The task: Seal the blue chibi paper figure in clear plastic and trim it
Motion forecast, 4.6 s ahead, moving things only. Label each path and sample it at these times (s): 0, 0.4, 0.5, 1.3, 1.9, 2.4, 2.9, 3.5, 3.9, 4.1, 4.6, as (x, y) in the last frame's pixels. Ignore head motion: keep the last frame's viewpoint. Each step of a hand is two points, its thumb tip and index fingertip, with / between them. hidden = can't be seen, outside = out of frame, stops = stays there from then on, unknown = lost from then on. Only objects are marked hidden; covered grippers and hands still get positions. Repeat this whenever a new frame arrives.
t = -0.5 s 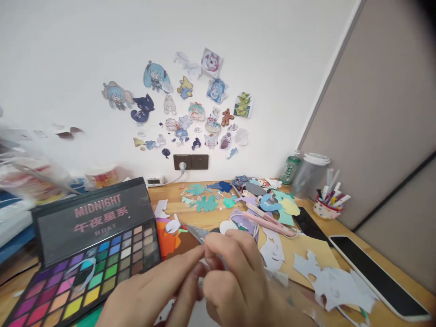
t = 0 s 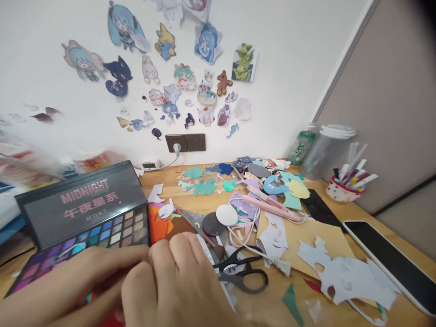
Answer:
white round badge with blue-haired character: (227, 214) (227, 214) (229, 211) (244, 179) (227, 192) (213, 232) (210, 214) (206, 202) (203, 207) (144, 274) hidden
red round character badge with dark back: (213, 224) (213, 224) (213, 223) (213, 217) (156, 198) (154, 244) (173, 218) (173, 204) (171, 213) (91, 277) hidden
clear plastic sheet: (225, 291) (198, 289) (191, 289) hidden hidden hidden hidden hidden hidden hidden hidden
right hand: (142, 268)/(143, 286) (164, 260)/(162, 262) (200, 231)/(191, 232) (252, 181)/(237, 158) (233, 163)/(206, 171) (211, 189)/(209, 242) (206, 192)/(203, 216) (204, 205)/(210, 198) (205, 210)/(210, 193) (214, 219)/(211, 209) (227, 253)/(218, 241)

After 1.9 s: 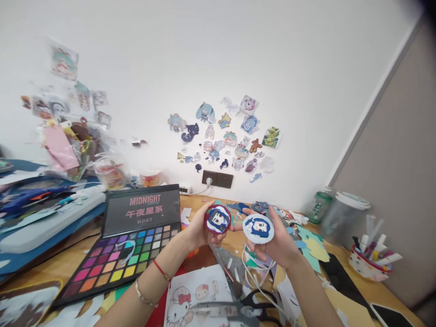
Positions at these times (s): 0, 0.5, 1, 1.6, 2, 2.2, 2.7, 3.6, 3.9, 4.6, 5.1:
white round badge with blue-haired character: (258, 228) (251, 252) (247, 240) (241, 232) (239, 235) (209, 266) hidden hidden hidden hidden hidden
red round character badge with dark back: (218, 219) (216, 248) (221, 237) (224, 226) (222, 232) (191, 254) hidden hidden hidden hidden hidden
clear plastic sheet: hidden hidden hidden hidden hidden hidden hidden outside (214, 318) (244, 256) (253, 249)
left hand: (216, 200)/(230, 229) (230, 219)/(228, 261) (231, 224)/(231, 233) (232, 220)/(233, 226) (232, 242)/(233, 237) (194, 266)/(201, 256) unknown
right hand: (264, 207)/(241, 208) (248, 223)/(242, 264) (242, 224)/(236, 243) (237, 234)/(238, 231) (238, 239)/(239, 227) (245, 247)/(239, 240) (254, 279)/(243, 270) (220, 297)/(217, 291) (224, 274)/(224, 270) (256, 221)/(257, 231) (269, 209)/(268, 226)

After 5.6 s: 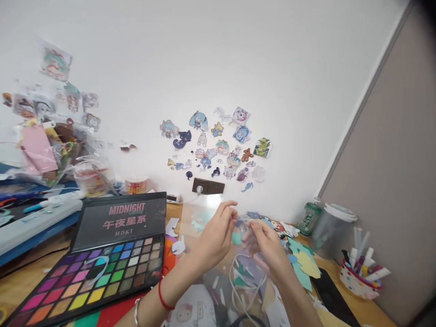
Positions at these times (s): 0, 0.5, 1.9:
clear plastic sheet: (221, 250) (222, 265) (255, 270)
left hand: (233, 219)/(240, 220) (244, 233)/(247, 240) (246, 249)/(252, 257)
right hand: (249, 220)/(246, 225) (256, 217)/(251, 235) (284, 218)/(294, 235)

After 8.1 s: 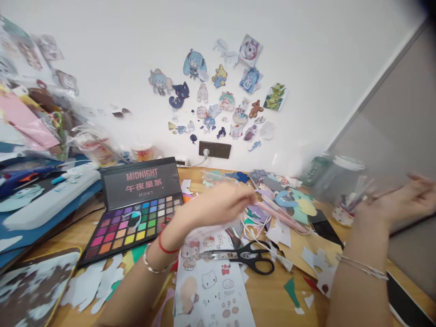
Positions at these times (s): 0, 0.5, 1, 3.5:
clear plastic sheet: (320, 209) (315, 205) (308, 200) (247, 206)
left hand: (245, 199)/(252, 208) (267, 265)/(293, 241) (239, 211)/(249, 205) (292, 234)/(310, 234)

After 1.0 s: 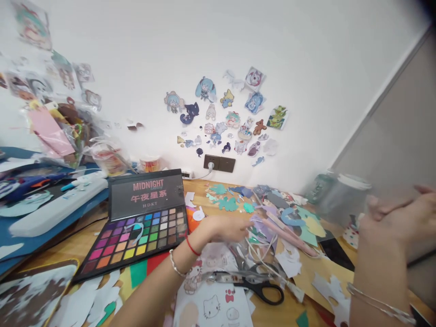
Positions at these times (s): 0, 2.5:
clear plastic sheet: (317, 218) (257, 220)
left hand: (245, 227)/(255, 221) (305, 252)/(324, 253)
right hand: outside/(413, 188) (302, 194)/(299, 230)

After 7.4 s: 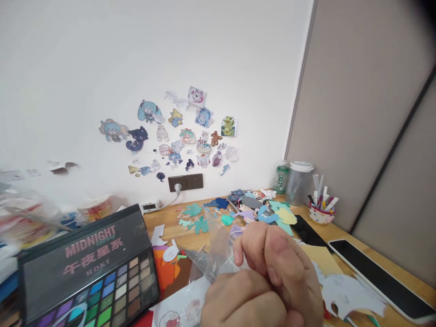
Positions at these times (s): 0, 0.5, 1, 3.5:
clear plastic sheet: (218, 254) (220, 253) (213, 255) (259, 259)
right hand: (279, 235)/(280, 285) (278, 228)/(281, 281) (267, 224)/(272, 275) (311, 178)/(312, 196)

